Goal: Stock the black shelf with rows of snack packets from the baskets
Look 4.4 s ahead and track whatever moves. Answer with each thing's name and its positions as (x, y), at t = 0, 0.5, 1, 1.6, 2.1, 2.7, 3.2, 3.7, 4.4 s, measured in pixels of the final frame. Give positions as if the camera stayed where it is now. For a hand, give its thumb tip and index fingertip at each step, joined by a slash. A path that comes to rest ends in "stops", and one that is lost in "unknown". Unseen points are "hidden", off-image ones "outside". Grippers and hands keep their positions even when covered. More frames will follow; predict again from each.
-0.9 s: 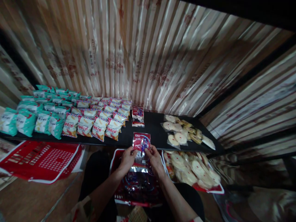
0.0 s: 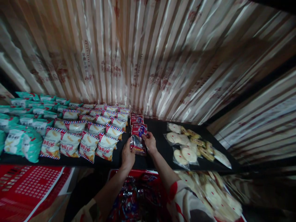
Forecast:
red and silver snack packet: (139, 139) (137, 138) (137, 137) (137, 138) (137, 139) (137, 135) (137, 129) stops
left hand: (133, 149)/(131, 138) (133, 147)/(133, 140) (135, 147)/(135, 141) (138, 149)/(140, 145) (138, 149)/(140, 145) (140, 158)/(143, 153) (132, 217)/(139, 219) (129, 216)/(134, 197) (129, 210)/(130, 209)
right hand: (142, 134)/(144, 133) (141, 134)/(143, 131) (142, 134)/(145, 129) (134, 131)/(134, 124) (133, 131)/(134, 125) (146, 146)/(144, 142) (147, 209)/(145, 207) unknown

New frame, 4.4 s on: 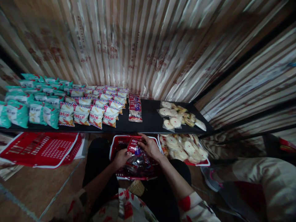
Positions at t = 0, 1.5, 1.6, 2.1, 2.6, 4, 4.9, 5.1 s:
red and silver snack packet: (136, 154) (137, 117) stops
left hand: (131, 154)/(132, 154) (134, 127)/(136, 122) (134, 128)/(136, 123) (134, 128)/(136, 123) (134, 129)/(136, 123) (130, 159)/(135, 155) (131, 152)/(130, 146) (131, 153)/(130, 151)
right hand: (140, 143)/(138, 134) (141, 117)/(142, 118) (141, 118)/(142, 118) (136, 116)/(136, 111) (131, 116)/(132, 111) (143, 152)/(138, 149) stops

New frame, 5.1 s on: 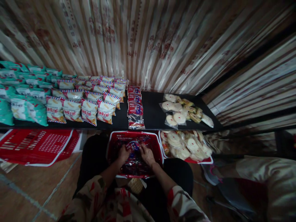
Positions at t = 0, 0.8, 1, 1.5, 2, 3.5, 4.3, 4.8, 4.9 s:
red and silver snack packet: (134, 152) (140, 148) (142, 144) (143, 130) (139, 115) (136, 115) (141, 111) (140, 108) (139, 109)
left hand: (130, 150)/(128, 148) (136, 149)/(134, 148) (140, 148)/(138, 146) (143, 139)/(141, 137) (136, 123)/(136, 121) (133, 127)/(132, 119) (134, 118)/(133, 112) (134, 109)/(132, 107) (133, 110)/(131, 108)
right hand: (141, 148)/(138, 147) (148, 148)/(147, 142) (150, 143)/(149, 138) unknown

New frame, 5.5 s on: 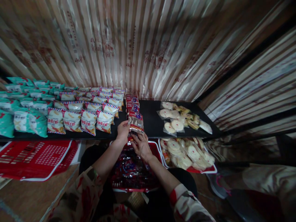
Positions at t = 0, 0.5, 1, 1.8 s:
left hand: (131, 124)/(129, 122) (132, 125)/(130, 124) (129, 129)/(128, 127) (129, 130)/(129, 125)
right hand: (132, 142)/(131, 135) (138, 143)/(135, 137) (145, 132)/(143, 132) (136, 122)/(133, 120)

